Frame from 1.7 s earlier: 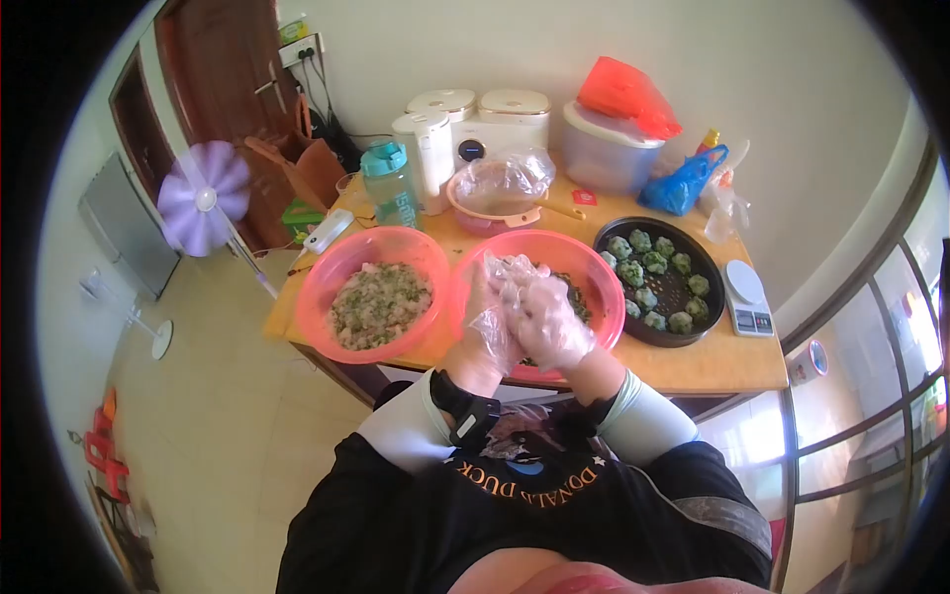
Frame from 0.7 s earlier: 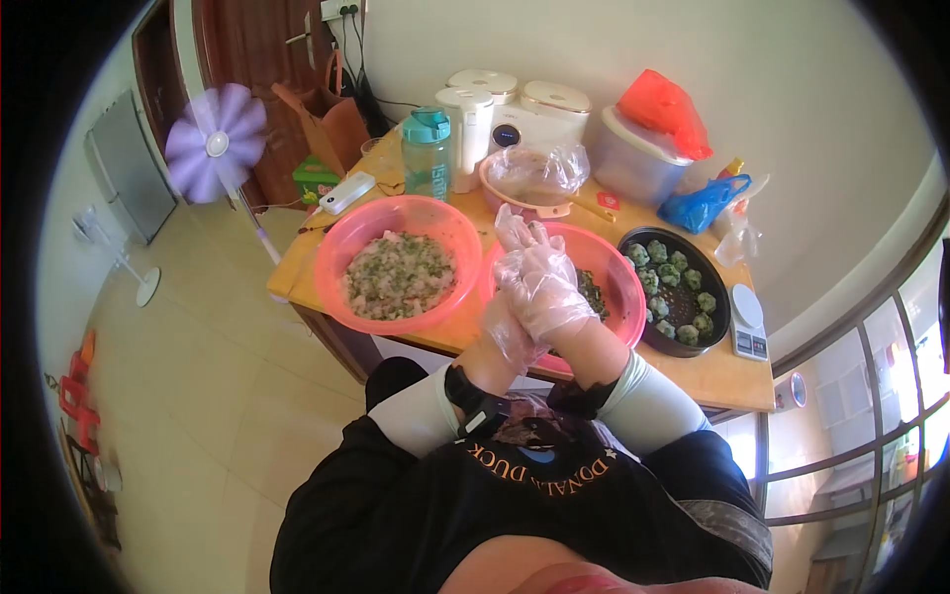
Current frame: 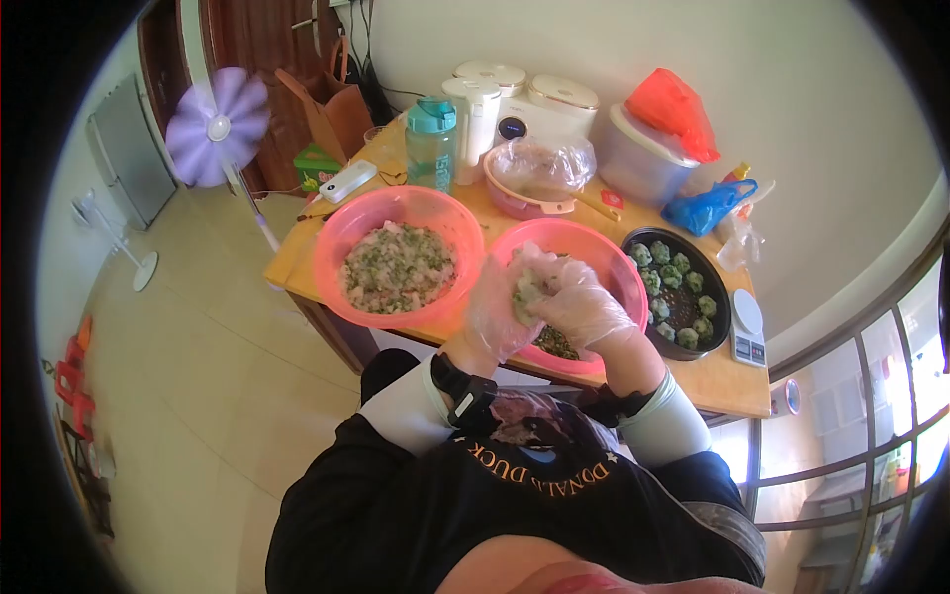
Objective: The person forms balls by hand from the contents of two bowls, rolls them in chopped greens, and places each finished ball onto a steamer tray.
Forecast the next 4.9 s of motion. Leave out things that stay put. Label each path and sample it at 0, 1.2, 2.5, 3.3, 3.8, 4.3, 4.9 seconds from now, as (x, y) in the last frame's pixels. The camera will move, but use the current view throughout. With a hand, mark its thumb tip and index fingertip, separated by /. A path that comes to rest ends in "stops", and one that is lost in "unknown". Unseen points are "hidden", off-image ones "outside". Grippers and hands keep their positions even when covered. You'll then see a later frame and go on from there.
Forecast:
green-flecked dough ball: (525, 301) (536, 303) (502, 290) (516, 285) (500, 293) stops
left hand: (493, 251)/(540, 243) (531, 271)/(536, 250) (485, 261)/(529, 249) (468, 248)/(536, 231) (456, 256)/(514, 237) (454, 252)/(511, 232) (465, 251)/(510, 226)
right hand: (528, 295)/(524, 272) (536, 290)/(530, 291) (497, 326)/(507, 251) (534, 305)/(535, 230) (486, 370)/(508, 253) (481, 363)/(498, 250) (490, 360)/(512, 233)

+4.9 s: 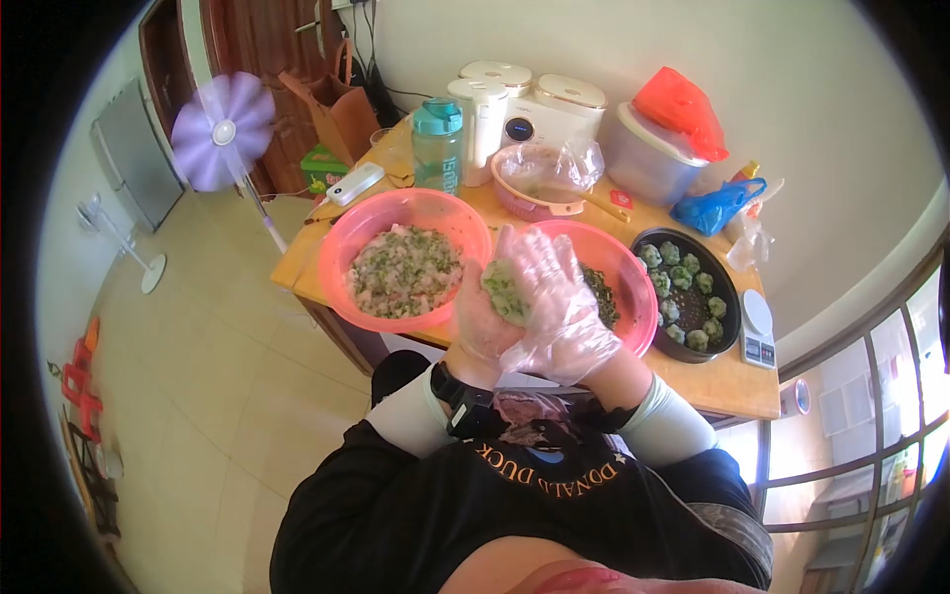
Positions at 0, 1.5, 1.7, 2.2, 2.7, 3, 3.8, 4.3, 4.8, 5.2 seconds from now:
left hand: (473, 256)/(517, 230) (467, 269)/(511, 241) (469, 286)/(507, 250) (475, 259)/(521, 234) (488, 264)/(530, 247) (480, 261)/(528, 241) (482, 264)/(530, 245) (483, 263)/(530, 243) (483, 265)/(532, 242) (485, 262)/(525, 238)
right hand: (498, 366)/(519, 238) (475, 366)/(487, 246) (474, 367)/(482, 251) (514, 347)/(527, 228) (511, 369)/(527, 249) (520, 374)/(511, 285) (512, 377)/(508, 273) (512, 368)/(536, 264) (517, 368)/(534, 267) (579, 292)/(581, 246)

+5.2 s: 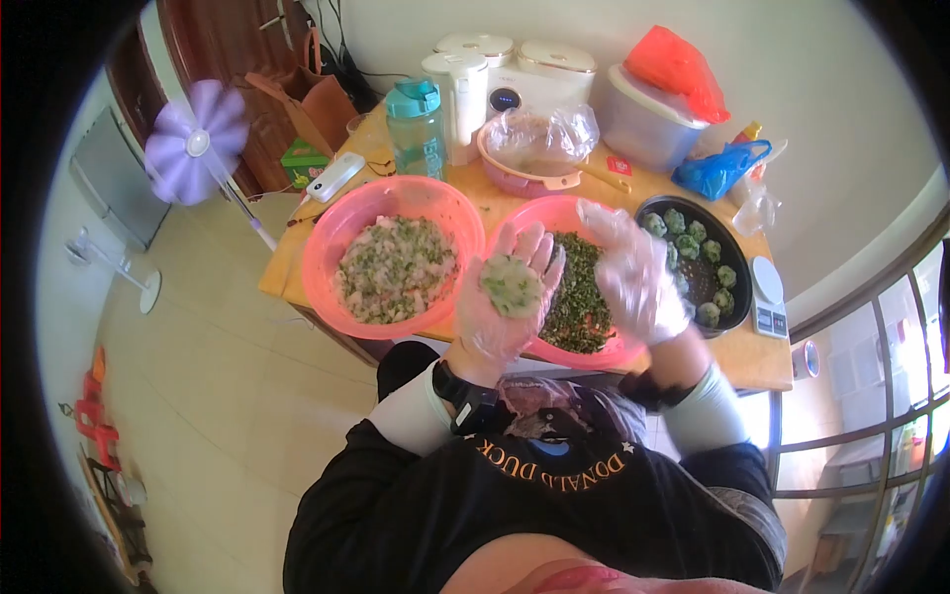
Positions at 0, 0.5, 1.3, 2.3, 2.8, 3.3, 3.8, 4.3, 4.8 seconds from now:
green-flecked dough ball: (511, 285) (514, 285) (548, 264) (546, 263) (542, 264) (548, 269) (535, 269) (544, 267) (544, 264)
left hand: (477, 254)/(519, 224) (479, 251)/(515, 221) (544, 247)/(560, 230) (531, 233)/(543, 220) (522, 230)/(534, 221) (529, 237)/(543, 226) (529, 228)/(548, 220) (527, 226)/(544, 221) (528, 232)/(551, 225)
right hand: (583, 283)/(583, 231) (568, 348)/(544, 333) (579, 267)/(573, 254) (577, 236)/(585, 239) (572, 294)/(576, 290) (564, 259)/(564, 268) (540, 256)/(538, 256) (557, 261)/(557, 258) (555, 286)/(550, 279)

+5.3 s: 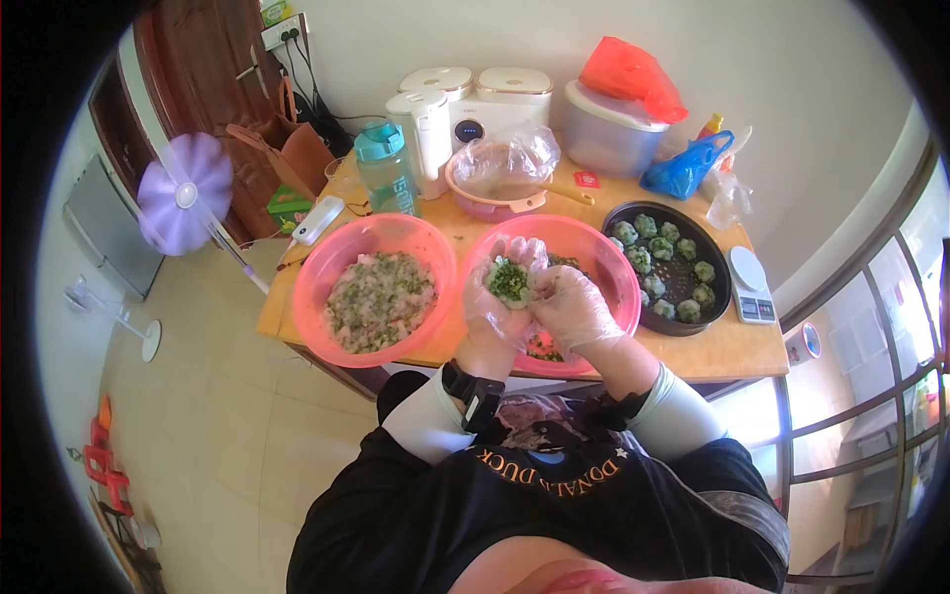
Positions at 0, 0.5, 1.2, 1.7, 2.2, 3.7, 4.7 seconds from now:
green-flecked dough ball: (509, 282) (509, 286) (527, 281) (540, 277) hidden (517, 263) (529, 280)
left hand: (490, 251)/(505, 247) (489, 252)/(511, 239) (500, 250)/(520, 240) (501, 245)/(539, 228) (578, 283)/(591, 267) (505, 241)/(512, 237) (517, 245)/(523, 236)
right hand: (526, 301)/(533, 298) (524, 288)/(518, 280) (503, 306)/(501, 298) (549, 250)/(533, 240) (556, 265)/(542, 254) (567, 222)/(537, 249) (552, 277)/(525, 244)

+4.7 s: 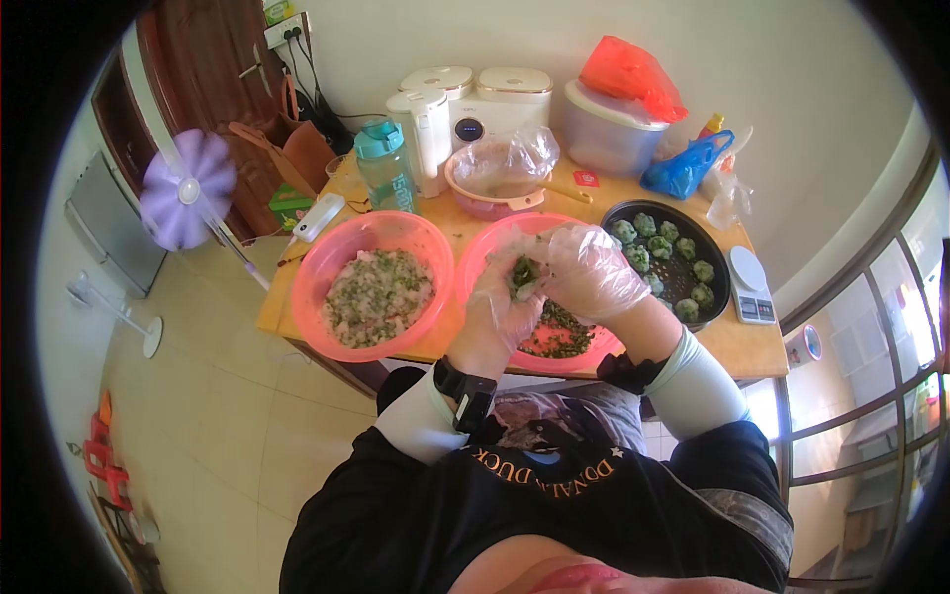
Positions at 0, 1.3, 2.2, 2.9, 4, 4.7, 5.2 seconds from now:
green-flecked dough ball: (524, 276) (512, 271) (503, 275) (503, 276) (490, 287) hidden hidden
left hand: (513, 242)/(519, 232) (506, 250)/(520, 237) (485, 249)/(504, 244) (490, 259)/(496, 243) (496, 269)/(509, 252) (519, 258)/(531, 239) (584, 297)/(588, 279)
right hand: (547, 274)/(520, 240) (541, 289)/(522, 279) (530, 309)/(515, 287) (526, 285)/(518, 260) (503, 311)/(495, 300) (545, 261)/(523, 257) (559, 267)/(534, 259)

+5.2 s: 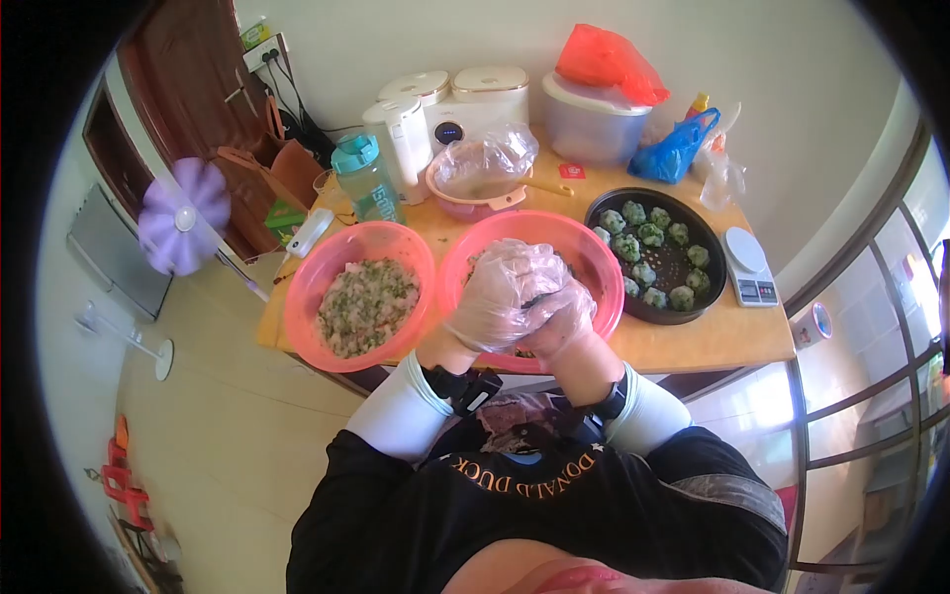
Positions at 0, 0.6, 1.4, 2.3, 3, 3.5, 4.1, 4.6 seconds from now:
green-flecked dough ball: hidden hidden hidden (544, 285) (529, 290) (520, 293) (502, 299) (493, 288)
left hand: (555, 295)/(557, 276) (567, 306)/(572, 296) (550, 310)/(558, 288) (537, 306)/(536, 233) (555, 303)/(553, 281) (471, 257)/(516, 252) (478, 264)/(506, 252) (475, 263)/(492, 249)
right hand: (532, 265)/(506, 259) (595, 250)/(525, 250) (540, 282)/(512, 269) (551, 261)/(526, 256) (547, 265)/(526, 260) (512, 261)/(500, 271) (478, 274)/(491, 261) (500, 282)/(468, 249)

